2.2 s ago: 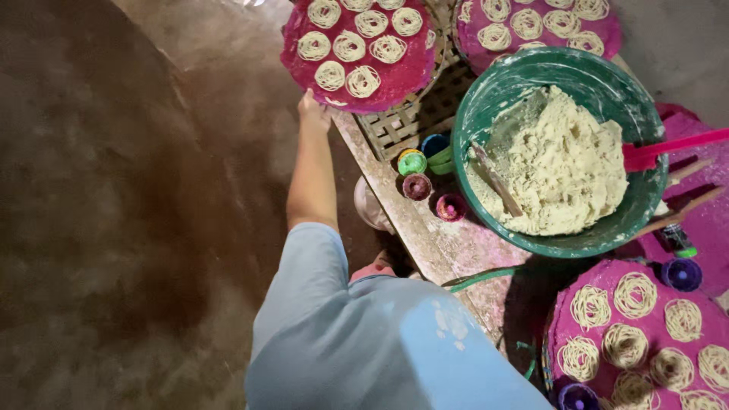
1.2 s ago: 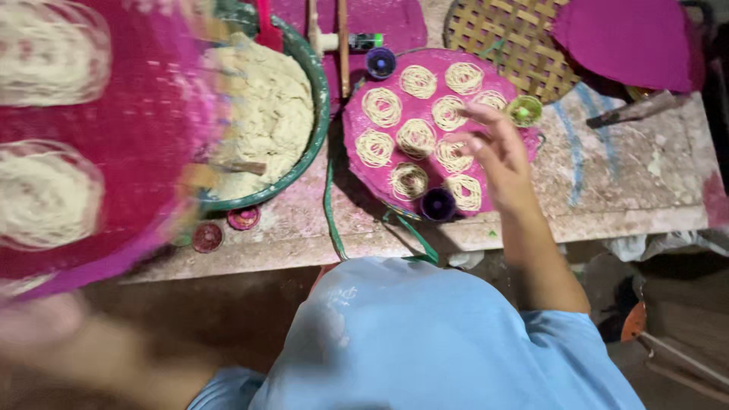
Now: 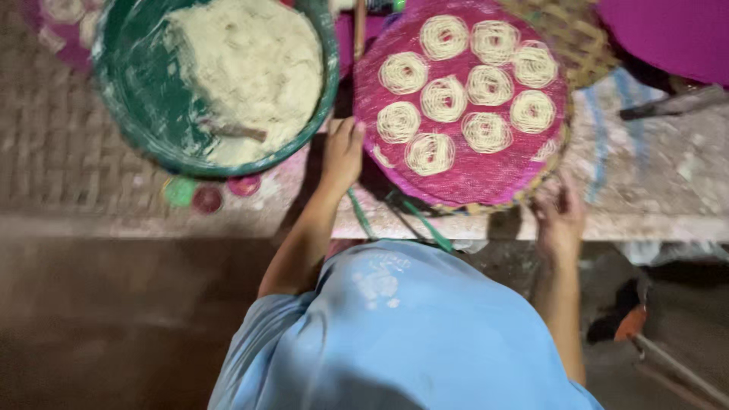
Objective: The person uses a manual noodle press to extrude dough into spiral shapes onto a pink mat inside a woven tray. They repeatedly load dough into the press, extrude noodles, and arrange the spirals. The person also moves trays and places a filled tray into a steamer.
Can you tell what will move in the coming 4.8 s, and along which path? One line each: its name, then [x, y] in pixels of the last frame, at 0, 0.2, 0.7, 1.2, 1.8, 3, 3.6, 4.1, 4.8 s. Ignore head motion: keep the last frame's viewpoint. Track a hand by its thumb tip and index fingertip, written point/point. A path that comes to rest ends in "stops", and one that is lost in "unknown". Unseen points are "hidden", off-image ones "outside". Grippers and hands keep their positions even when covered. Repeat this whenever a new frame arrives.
woven tray with magenta mat and noodle spirals: [66, 25] [66, 25] [66, 25] [66, 25] [66, 25] [66, 25] [66, 25] [66, 25] outside
small dark red cup: [206, 198] [206, 198] [200, 191] [217, 205] [351, 67] [399, 25] [408, 15] stops
small pink cup: [243, 184] [243, 184] [226, 176] [324, 201] [478, 203] [567, 79] stops
small purple cup: hidden hidden hidden hidden [464, 203] [474, 192] stops
left hand: [362, 126]/[358, 119] [324, 166]/[319, 153] [222, 203]/[183, 183] [236, 210]/[208, 189] [372, 87]/[346, 31] [391, 7]/outside outside [4, 31]/[6, 31] [18, 18]/[10, 25]
right hand: [543, 197]/[566, 172] [591, 194]/[615, 182] [242, 208]/[215, 182] [318, 223]/[312, 182] [463, 224]/[483, 173] [545, 89]/[597, 54] [621, 105]/[656, 85] [514, 105]/[523, 97] [492, 145]/[499, 139]

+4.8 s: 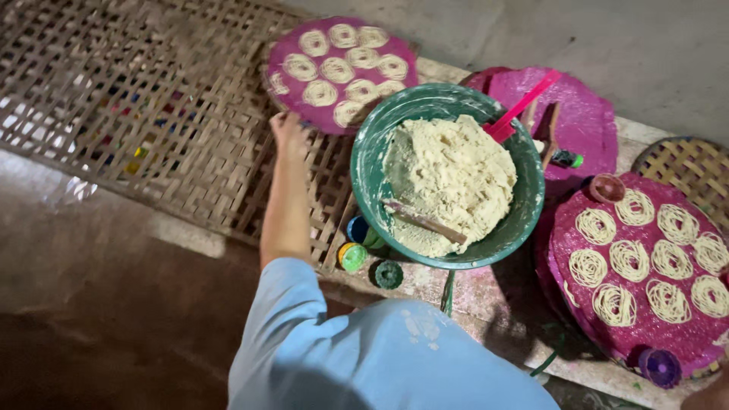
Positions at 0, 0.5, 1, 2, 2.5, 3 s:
woven tray with magenta mat and noodle spirals: [341, 74] [234, 44] [624, 218] [670, 288] stops
green string sling: [449, 290] [449, 290] [449, 290] [449, 290] [449, 290] [406, 316]
left hand: [297, 102]/[282, 103] [169, 134]/[148, 114] [493, 247]/[490, 194] [554, 283]/[546, 241] [517, 305]/[507, 280] [460, 320]/[446, 308]
right hand: [714, 344]/[718, 340] [708, 316]/outside outside [723, 366]/[722, 350] outside outside/[698, 278]

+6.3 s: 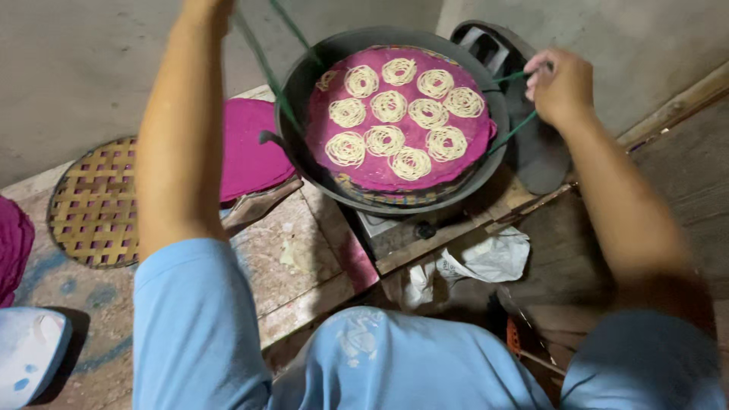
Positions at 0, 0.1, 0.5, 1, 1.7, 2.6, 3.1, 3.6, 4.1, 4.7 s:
green string sling: [268, 68] [237, 63] [280, 154] stops
metal steamer lid: [526, 108] [526, 108] [526, 108] [516, 98] [505, 68] [395, 110] stops
right hand: [542, 75]/[530, 76] [548, 105]/[544, 107] [599, 68]/[592, 61] [529, 56]/[531, 76] outside [373, 54]/[397, 51] [372, 52]/[396, 52] [387, 122]/[386, 110] [373, 327]/[368, 326] [300, 349]/[297, 343]

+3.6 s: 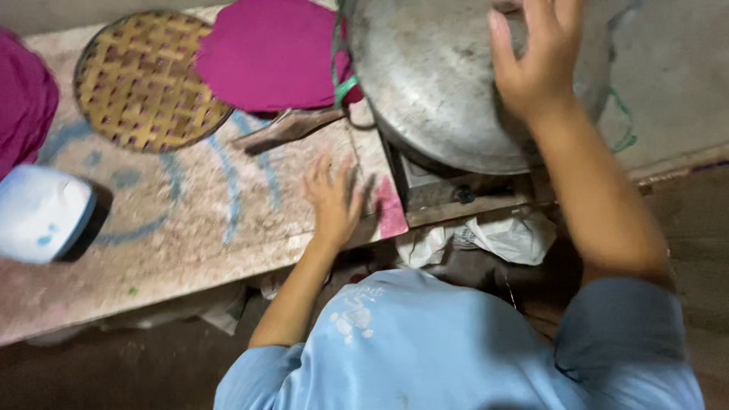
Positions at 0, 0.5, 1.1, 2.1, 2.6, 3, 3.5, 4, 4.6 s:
round woven bamboo tray: [154, 82] [154, 82] [154, 82] [154, 82] [154, 82] [154, 82] [142, 72] [130, 186] [122, 205]
round pink mesh mat: [271, 55] [271, 55] [271, 55] [214, 46] [80, 35] [45, 60] outside outside outside
round pink mesh mat: hidden hidden hidden hidden [192, 64] [113, 82] [124, 79] [130, 216] [89, 243]
left hand: [359, 189]/[349, 157] [341, 306]/[325, 285] [240, 365]/[224, 341] [9, 357]/outside outside outside [4, 236]/outside outside/[28, 221] [13, 228]/outside
right hand: [499, 59]/[505, 43] [394, 274]/[389, 272] [316, 277]/[314, 271] [228, 61]/[232, 63] [78, 32]/[91, 31] [134, 120]/[149, 111] [141, 90]/[159, 75] [154, 226]/[171, 203] [162, 135]/[174, 137]

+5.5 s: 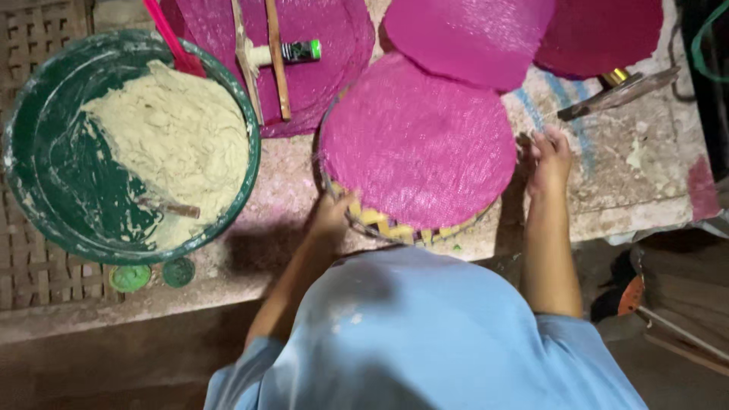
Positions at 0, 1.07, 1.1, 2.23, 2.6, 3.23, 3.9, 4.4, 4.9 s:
round woven bamboo tray: [412, 154] [413, 123] [413, 126] [418, 153] [419, 151] [414, 141] stops
round pink mesh mat: [467, 32] [467, 32] [467, 32] outside outside outside outside outside outside
round pink mesh mat: [417, 142] [421, 126] [421, 130] [421, 156] [418, 145] stops
round dark red mesh mat: [598, 28] [598, 28] [598, 28] [598, 28] [616, 32] outside outside [243, 33] [222, 7]
left hand: [357, 187]/[355, 176] [342, 180]/[355, 152] [341, 180]/[353, 153] [353, 198]/[364, 178] [357, 194]/[366, 175] [377, 188]/[379, 184] [334, 198]/[337, 185] [310, 229]/[307, 212] [262, 243]/[258, 227]
right hand: [540, 125]/[550, 114] [515, 68]/[503, 72] [527, 60]/[517, 66] [553, 25]/[548, 44] [560, 10]/[552, 15] outside outside/[268, 7] [242, 18]/outside outside

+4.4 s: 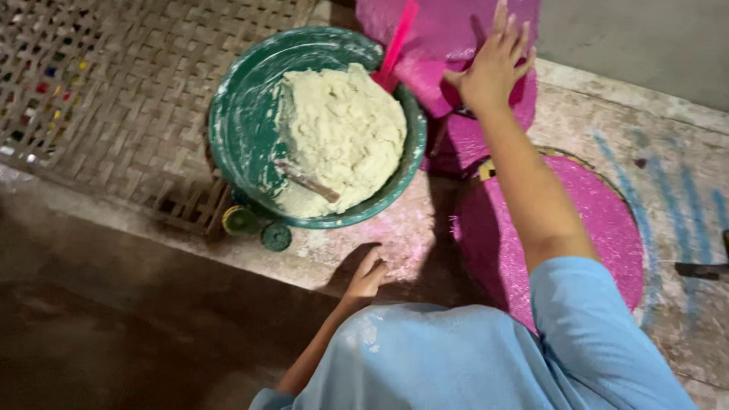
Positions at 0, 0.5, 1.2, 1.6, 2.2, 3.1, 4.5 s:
round pink mesh mat: [439, 28] [385, 26] [340, 14] hidden hidden hidden hidden
round dark red mesh mat: [439, 85] [423, 56] [424, 60] hidden hidden hidden hidden
wooden noodle press with green tip: [442, 131] [442, 131] [445, 104] [551, 165] [548, 280] [515, 233] [537, 213]
left hand: [390, 262]/[392, 246] [345, 254]/[348, 239] [349, 258]/[355, 240] [378, 271]/[380, 246] [495, 192]/[549, 174] [452, 150]/[466, 161] [466, 134]/[498, 141]
right hand: [444, 74]/[499, 12] [429, 45]/[438, 10] [410, 104]/[461, 80] [549, 137]/[543, 145] [593, 321]/[541, 336] [556, 261]/[542, 293] [576, 237]/[550, 269]

